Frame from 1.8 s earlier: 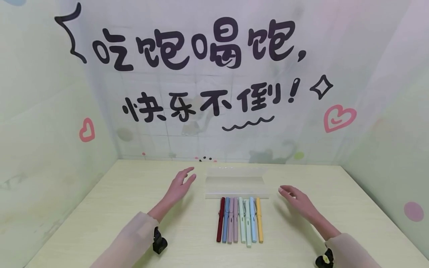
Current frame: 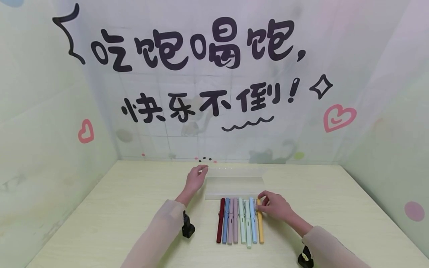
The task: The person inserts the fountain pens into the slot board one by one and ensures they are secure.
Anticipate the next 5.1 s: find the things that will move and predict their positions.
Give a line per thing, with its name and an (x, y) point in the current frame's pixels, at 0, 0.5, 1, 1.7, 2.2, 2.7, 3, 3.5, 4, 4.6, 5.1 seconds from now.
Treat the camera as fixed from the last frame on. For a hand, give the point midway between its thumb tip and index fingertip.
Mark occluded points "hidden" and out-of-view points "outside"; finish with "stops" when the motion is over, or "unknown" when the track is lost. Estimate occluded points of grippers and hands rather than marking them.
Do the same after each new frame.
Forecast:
yellow fountain pen: (260, 221) (263, 223) (264, 223) (264, 213) (265, 206) (266, 195) (267, 187) (267, 178) (267, 171) (265, 173) (265, 175)
right hand: (250, 203) (253, 205) (255, 203) (256, 190) (258, 183) (258, 172) (259, 166) (261, 158) (261, 152) (260, 157) (258, 159)

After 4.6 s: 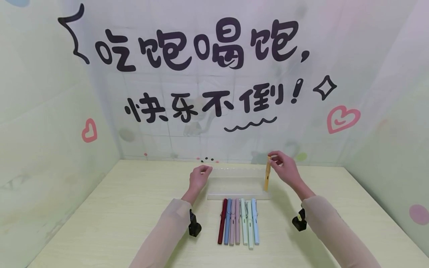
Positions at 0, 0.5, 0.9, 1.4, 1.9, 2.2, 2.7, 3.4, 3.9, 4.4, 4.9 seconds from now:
right hand: (262, 158) (261, 160) (261, 160) (259, 159) (259, 159) (259, 159) (259, 159) (260, 159) (266, 160) (269, 166) (264, 181)

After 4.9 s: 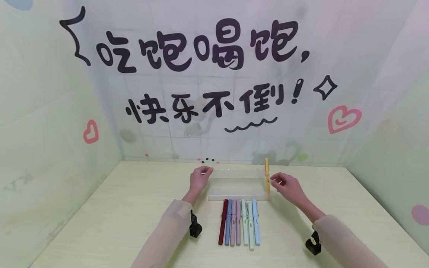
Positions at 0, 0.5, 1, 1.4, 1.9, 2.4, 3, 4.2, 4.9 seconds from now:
light blue fountain pen: (256, 223) (256, 223) (256, 222) (260, 225) (264, 227) (268, 228) (270, 227) (267, 215) (269, 197)
right hand: (264, 181) (254, 197) (248, 203) (250, 205) (249, 208) (249, 210) (251, 207) (253, 192) (257, 173)

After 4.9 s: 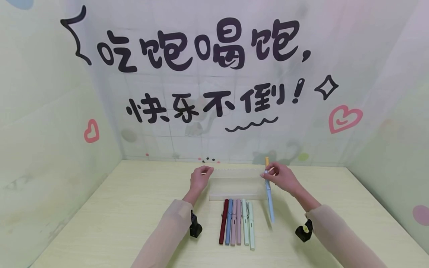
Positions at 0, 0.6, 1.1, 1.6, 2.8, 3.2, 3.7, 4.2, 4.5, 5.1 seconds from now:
light blue fountain pen: (269, 197) (270, 183) (269, 174) (266, 171) (263, 177) stops
right hand: (258, 173) (261, 160) (262, 153) (260, 152) (255, 160) stops

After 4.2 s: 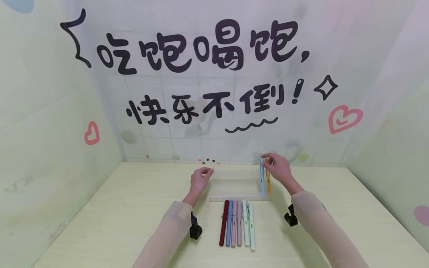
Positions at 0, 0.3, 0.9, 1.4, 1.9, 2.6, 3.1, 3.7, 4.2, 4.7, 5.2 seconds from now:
pale mint fountain pen: (252, 227) (252, 227) (252, 227) (252, 227) (252, 227) (252, 227) (252, 226) (257, 228) (265, 228) (265, 227) (263, 223)
right hand: (256, 160) (255, 160) (255, 160) (259, 157) (261, 163) (247, 200) (244, 206) (244, 208) (248, 208) (250, 204) (249, 201)

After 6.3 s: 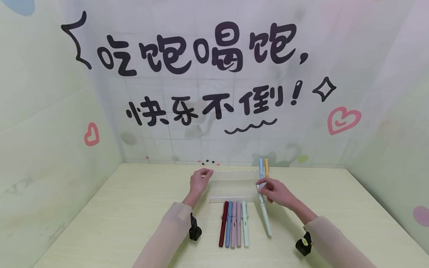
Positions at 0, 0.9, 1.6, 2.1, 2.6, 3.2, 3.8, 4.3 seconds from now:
pale mint fountain pen: (264, 211) (266, 193) (263, 178) (260, 173) (258, 176) (257, 178) stops
right hand: (251, 188) (254, 169) (255, 158) (254, 155) (253, 158) (251, 161) stops

